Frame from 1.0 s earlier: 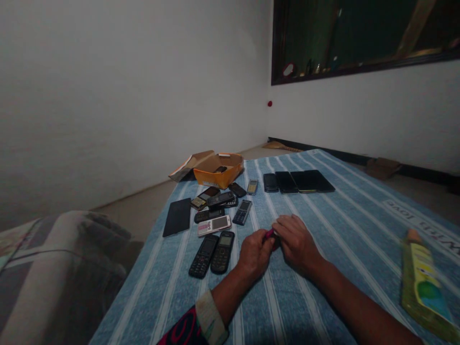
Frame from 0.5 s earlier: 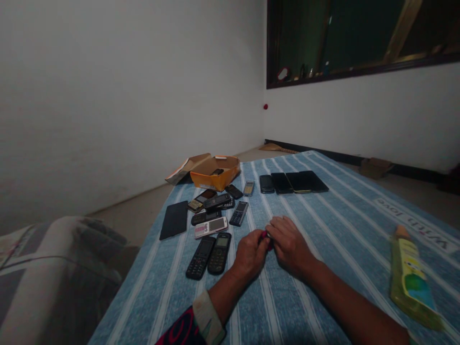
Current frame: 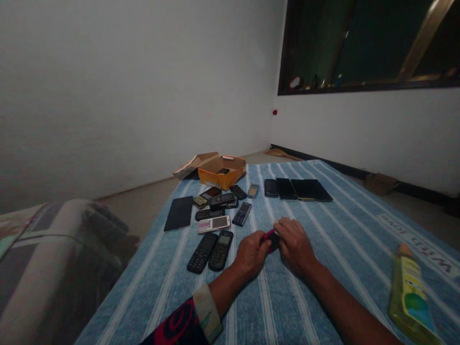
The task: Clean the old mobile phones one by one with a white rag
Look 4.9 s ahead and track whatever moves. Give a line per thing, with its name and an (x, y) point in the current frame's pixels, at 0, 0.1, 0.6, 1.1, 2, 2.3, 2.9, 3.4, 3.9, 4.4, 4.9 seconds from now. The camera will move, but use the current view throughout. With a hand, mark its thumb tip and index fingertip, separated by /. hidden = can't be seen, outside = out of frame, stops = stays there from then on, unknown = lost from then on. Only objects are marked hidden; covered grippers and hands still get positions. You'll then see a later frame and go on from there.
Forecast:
right hand: (284, 237)/(273, 227) (283, 237)/(272, 227) (276, 243)/(264, 233) (289, 235)/(277, 223) (284, 241)/(271, 230) (277, 245)/(264, 235) (285, 239)/(273, 225) (283, 238)/(270, 224) (281, 239)/(268, 228) (276, 245)/(262, 234) (285, 237)/(274, 229)

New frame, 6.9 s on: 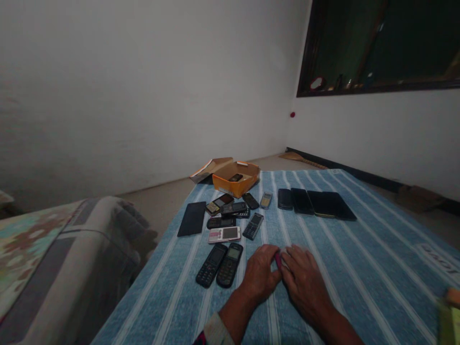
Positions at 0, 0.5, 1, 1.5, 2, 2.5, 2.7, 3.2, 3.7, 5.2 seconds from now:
pink mobile phone: (280, 261) (305, 255) (285, 259) (282, 261) (303, 255) (288, 257) (290, 254) (286, 257) (295, 254) (289, 256)
white rag: hidden (278, 255) (280, 254) (281, 254) (283, 253) (296, 251) (291, 252) (292, 252) (288, 252) (300, 248)
right hand: (288, 267)/(279, 255) (284, 273)/(276, 258) (300, 269)/(287, 253) (297, 269)/(281, 255) (291, 274)/(277, 259) (301, 267)/(289, 257) (295, 274)/(281, 258) (301, 269)/(285, 257) (295, 272)/(278, 258) (302, 267)/(290, 253)

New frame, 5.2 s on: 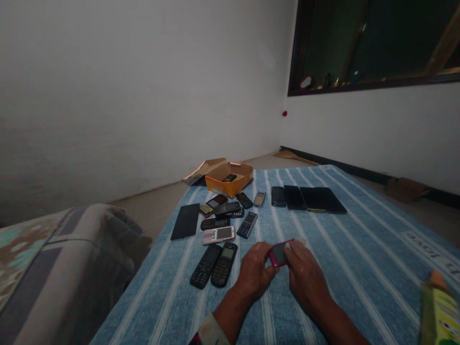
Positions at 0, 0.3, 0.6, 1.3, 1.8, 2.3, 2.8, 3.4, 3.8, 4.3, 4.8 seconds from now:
pink mobile phone: (282, 253) (288, 250) (282, 253) (282, 254) (293, 248) (279, 255) (289, 250) (281, 253) (290, 248) (280, 253) (292, 248)
white rag: (293, 244) (280, 250) (295, 243) (295, 242) (281, 247) (286, 247) (280, 250) (289, 247) (281, 248) (285, 248) (280, 248)
right hand: (296, 263)/(284, 249) (289, 270)/(273, 254) (296, 263)/(283, 250) (296, 261)/(283, 249) (285, 273)/(270, 257) (293, 263)/(279, 252) (286, 267)/(271, 255) (297, 262)/(283, 251) (289, 268)/(274, 256) (295, 266)/(278, 256) (289, 270)/(272, 258)

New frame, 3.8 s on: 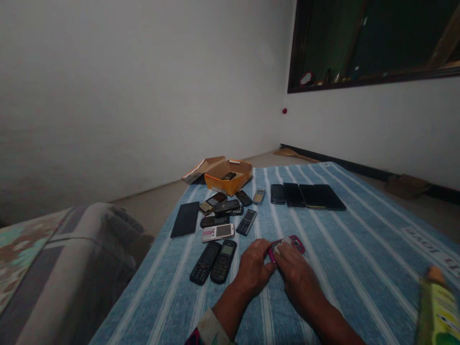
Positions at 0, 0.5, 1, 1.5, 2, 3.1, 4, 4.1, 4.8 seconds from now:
pink mobile phone: (289, 245) (278, 250) (290, 245) (280, 249) (279, 248) (281, 248) (283, 246) (283, 246) (290, 241)
left hand: (275, 261)/(274, 253) (274, 263)/(274, 255) (277, 260)/(275, 253) (275, 263)/(275, 255) (274, 263)/(274, 255) (275, 263)/(274, 255) (274, 263)/(275, 256) (274, 263)/(275, 255) (285, 267)/(283, 244)

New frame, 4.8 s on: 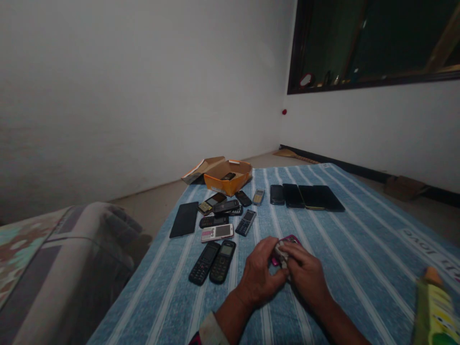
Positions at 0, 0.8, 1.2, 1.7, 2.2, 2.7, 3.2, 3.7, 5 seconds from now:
pink mobile phone: (288, 242) (288, 242) (288, 242) (288, 242) (288, 242) (288, 242) (288, 242) (288, 242) (280, 249)
white rag: (282, 253) (279, 258) (279, 263) (284, 257) (282, 259) (280, 261) (282, 261) (279, 249) (289, 243)
left hand: (284, 268)/(282, 245) (270, 254)/(274, 252) (272, 255)/(276, 256) (286, 267)/(286, 253) (277, 257)/(281, 257) (277, 255)/(278, 255) (281, 258)/(280, 258) (280, 256)/(275, 253) (274, 254)/(276, 249)
right hand: (290, 259)/(278, 250) (282, 266)/(273, 246) (282, 261)/(274, 249) (287, 255)/(282, 245) (283, 255)/(280, 247) (282, 256)/(278, 249) (286, 256)/(280, 253) (279, 261)/(270, 253) (296, 253)/(282, 243)

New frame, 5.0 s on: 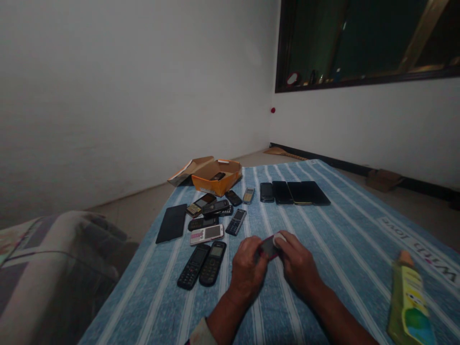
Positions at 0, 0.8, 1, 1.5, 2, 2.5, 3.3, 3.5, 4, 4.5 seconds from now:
white rag: (278, 241) (267, 246) (273, 243) (268, 247) (278, 240) (274, 241) (272, 241) (276, 239) hidden hidden
right hand: (285, 250)/(271, 241) (275, 261)/(259, 252) (279, 255)/(266, 251) (277, 260)/(263, 252) (285, 253)/(272, 246) (280, 254)/(268, 250) (276, 254)/(265, 251) (282, 252)/(269, 248) (270, 245)/(262, 245) (268, 249)/(260, 250)

